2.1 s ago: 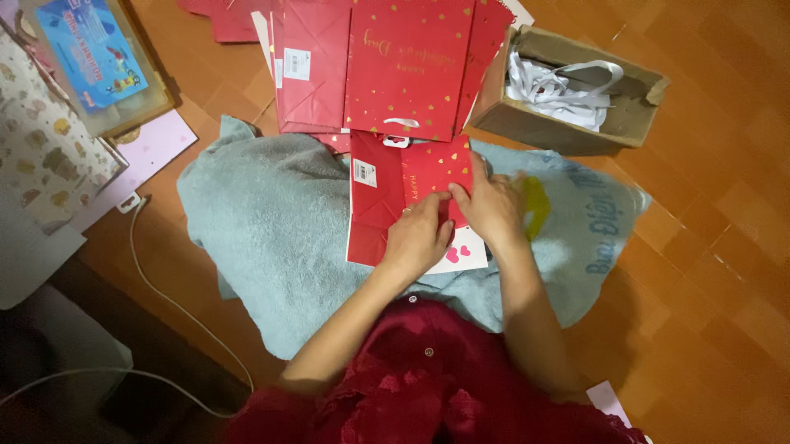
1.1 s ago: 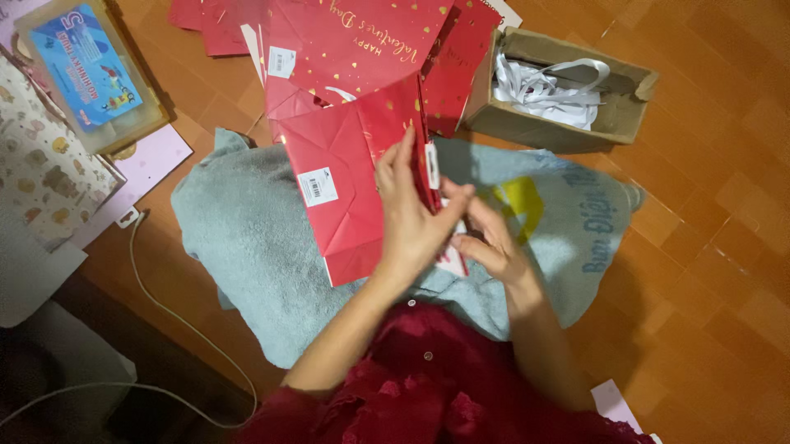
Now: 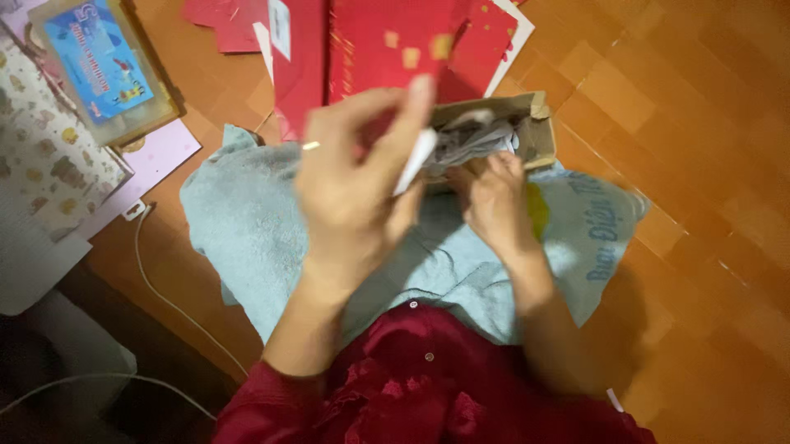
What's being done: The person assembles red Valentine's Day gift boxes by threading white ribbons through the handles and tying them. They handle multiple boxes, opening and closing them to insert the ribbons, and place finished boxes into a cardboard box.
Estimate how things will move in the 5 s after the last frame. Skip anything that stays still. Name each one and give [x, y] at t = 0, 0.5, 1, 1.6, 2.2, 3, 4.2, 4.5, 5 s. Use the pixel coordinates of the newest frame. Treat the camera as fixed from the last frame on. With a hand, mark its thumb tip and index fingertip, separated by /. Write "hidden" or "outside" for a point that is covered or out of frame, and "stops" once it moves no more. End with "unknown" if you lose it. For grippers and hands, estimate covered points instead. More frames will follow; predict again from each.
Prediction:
red Valentine's gift bag with gold hearts: [370, 55] [399, 119] [414, 118] [411, 121] [414, 125] [417, 122] [419, 127] stops
red and white gift bag with pink hearts: [347, 173] [350, 192] stops
cardboard box of white ribbons: [481, 142] [506, 149] [523, 150] stops
white ribbon: hidden hidden [608, 161] [514, 193] [496, 204] [509, 177] [483, 197] [466, 187] [453, 176]
left hand: [412, 157]/[413, 101] [467, 172]/[458, 120] [490, 181]/[474, 133] [483, 186]/[490, 169] [480, 181]/[480, 142] [473, 204]/[456, 166] [452, 189]/[454, 177] [441, 177]/[445, 174] [457, 186]/[450, 155]
right hand: [461, 183]/[453, 175] [490, 180]/[486, 165] [606, 210]/[617, 164] [558, 219]/[542, 199] [476, 194]/[480, 184] [517, 179]/[508, 173] [468, 196]/[478, 184] [477, 199]/[477, 185] [477, 186]/[482, 174]

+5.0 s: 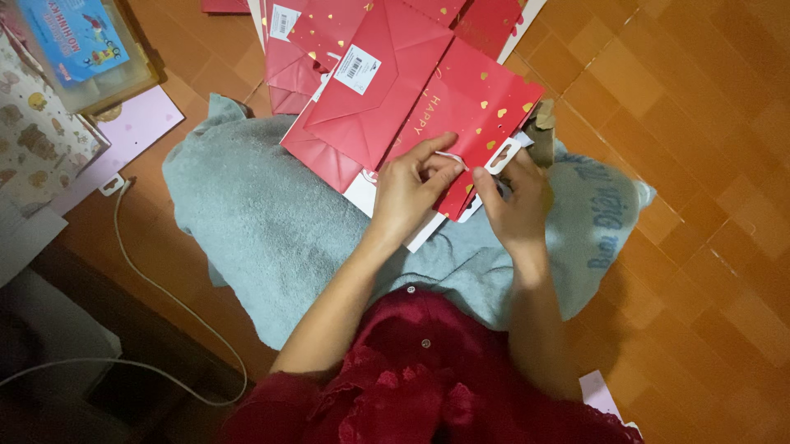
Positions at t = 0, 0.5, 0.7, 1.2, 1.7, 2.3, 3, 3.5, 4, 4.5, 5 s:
white ribbon: [452, 158] [444, 151] [440, 145] [430, 144] [432, 141] [412, 136] [405, 158] [338, 146] [403, 160] [462, 139] [458, 139]
left hand: [456, 168]/[449, 136] [430, 144]/[432, 141] [429, 146]/[430, 132] [437, 150]/[433, 154] [452, 169]/[453, 163] [402, 139]/[413, 145] [361, 126]/[365, 120] [240, 110]/[236, 96] [361, 123]/[350, 100] [465, 135]/[463, 127] [470, 137]/[459, 131]
right hand: [476, 169]/[482, 157] [478, 172]/[481, 159] [478, 172]/[481, 160] [477, 173]/[481, 161] [478, 176]/[482, 162] [475, 177]/[480, 162] [474, 179]/[477, 166] [473, 179]/[477, 162] [472, 177]/[480, 156] [471, 182]/[509, 122] [471, 182]/[508, 124]

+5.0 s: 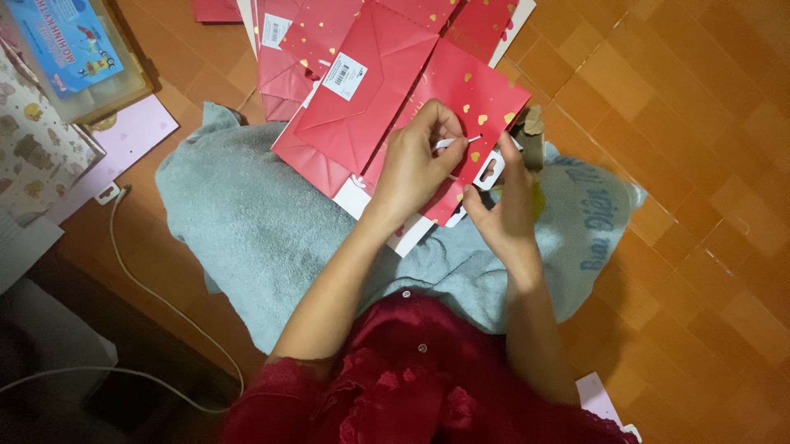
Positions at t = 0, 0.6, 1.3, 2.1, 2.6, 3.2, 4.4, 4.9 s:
red Valentine's gift bag with gold hearts: [410, 109] [395, 122] [399, 119] [401, 118] [401, 116] [414, 126] stops
white ribbon: [452, 143] [438, 182] [437, 177] [465, 154] [505, 149] [479, 153] [530, 167] [536, 179]
left hand: [464, 141]/[453, 135] [468, 144]/[457, 130] [467, 141]/[462, 129] [458, 144]/[457, 129] [462, 149]/[463, 134] [430, 140]/[436, 121] [466, 169]/[467, 153] [470, 170]/[471, 153]
right hand: [466, 185]/[501, 127] [471, 199]/[484, 149] [477, 162]/[476, 153] [524, 144]/[523, 138] [567, 143]/[554, 137] [578, 161]/[564, 153] [624, 175]/[605, 168] [640, 179]/[627, 176]

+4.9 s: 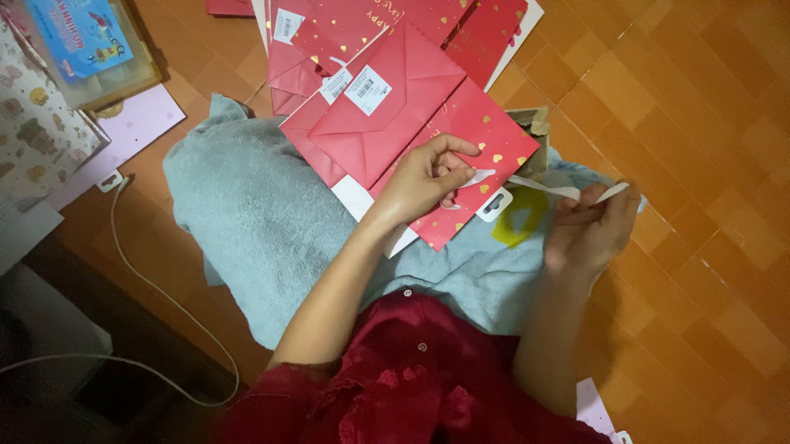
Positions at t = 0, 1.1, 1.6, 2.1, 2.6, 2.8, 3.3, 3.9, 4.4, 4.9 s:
red Valentine's gift bag with gold hearts: [421, 131] [421, 130] [422, 131] [422, 127] [463, 133] [458, 131] [460, 181] [396, 152] stops
white ribbon: [537, 185] [526, 183] [543, 178] [490, 182] [497, 176] [484, 169] [542, 236] hidden hidden hidden
left hand: [472, 173]/[474, 156] [482, 233]/[496, 158] [473, 217]/[489, 160] [468, 193]/[481, 159] [481, 215]/[504, 178] [459, 215]/[488, 177] [497, 308]/[501, 283] [484, 193]/[453, 139] [476, 199]/[460, 140] [466, 190]/[456, 151]
right hand: [639, 188]/[627, 186] [519, 183]/[520, 183] [566, 178]/[563, 180] [507, 187]/[513, 172] [491, 212]/[485, 197] [537, 224]/[535, 192] [534, 231]/[562, 193] [472, 210]/[466, 189] [506, 172]/[505, 166] [495, 173]/[500, 166]

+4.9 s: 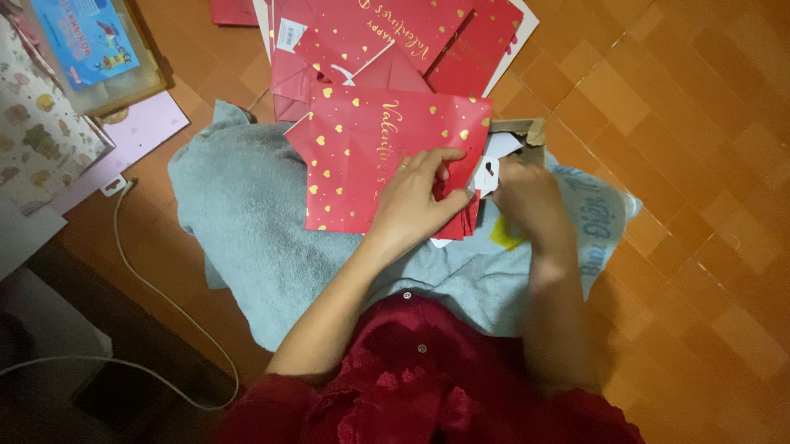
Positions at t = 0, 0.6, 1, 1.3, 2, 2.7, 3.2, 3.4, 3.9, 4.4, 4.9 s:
white ribbon: hidden hidden hidden [563, 167] [498, 226] [502, 230] [519, 238] [523, 247] [527, 262] [539, 227] [477, 202]
left hand: [465, 195]/[454, 157] [457, 187]/[455, 157] [457, 189]/[456, 160] [466, 190]/[458, 161] [500, 239]/[501, 206] [496, 232]/[488, 224] [499, 248]/[498, 225] [515, 254]/[518, 227] [511, 278]/[499, 266] [468, 226]/[468, 223] [460, 202]/[470, 188]
right hand: [494, 178]/[499, 171] [496, 178]/[491, 172] [515, 163]/[507, 154] [581, 178]/[577, 163] [514, 230]/[511, 215] [529, 243]/[528, 228] [540, 242]/[537, 231] [528, 250]/[527, 238] [529, 266]/[526, 254] [624, 220]/[622, 215] [530, 208]/[536, 194]

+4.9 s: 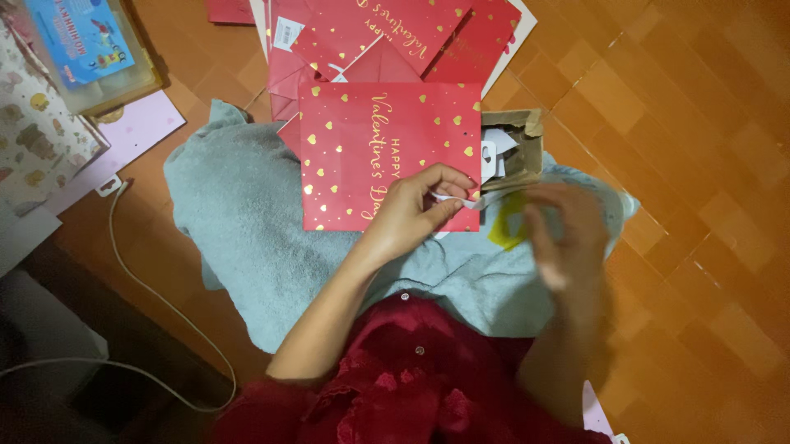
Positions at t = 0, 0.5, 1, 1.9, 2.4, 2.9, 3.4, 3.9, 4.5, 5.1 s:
white ribbon: [475, 201] [543, 192] [542, 195] [546, 192] [546, 193] [454, 196] [439, 175] [418, 167] [433, 151] [429, 166]
left hand: [458, 201]/[467, 187] [473, 204]/[476, 178] [491, 199]/[463, 151] [443, 200]/[448, 178] [447, 201]/[450, 187] [437, 186]/[439, 189] [414, 166]/[424, 154] [411, 166]/[418, 166] [450, 192]/[437, 169] [449, 183]/[441, 157]
right hand: [528, 208]/[534, 193] [477, 207]/[487, 194] [511, 197]/[513, 189] [460, 204]/[465, 199] [465, 205]/[470, 202] [454, 206]/[476, 203] stops

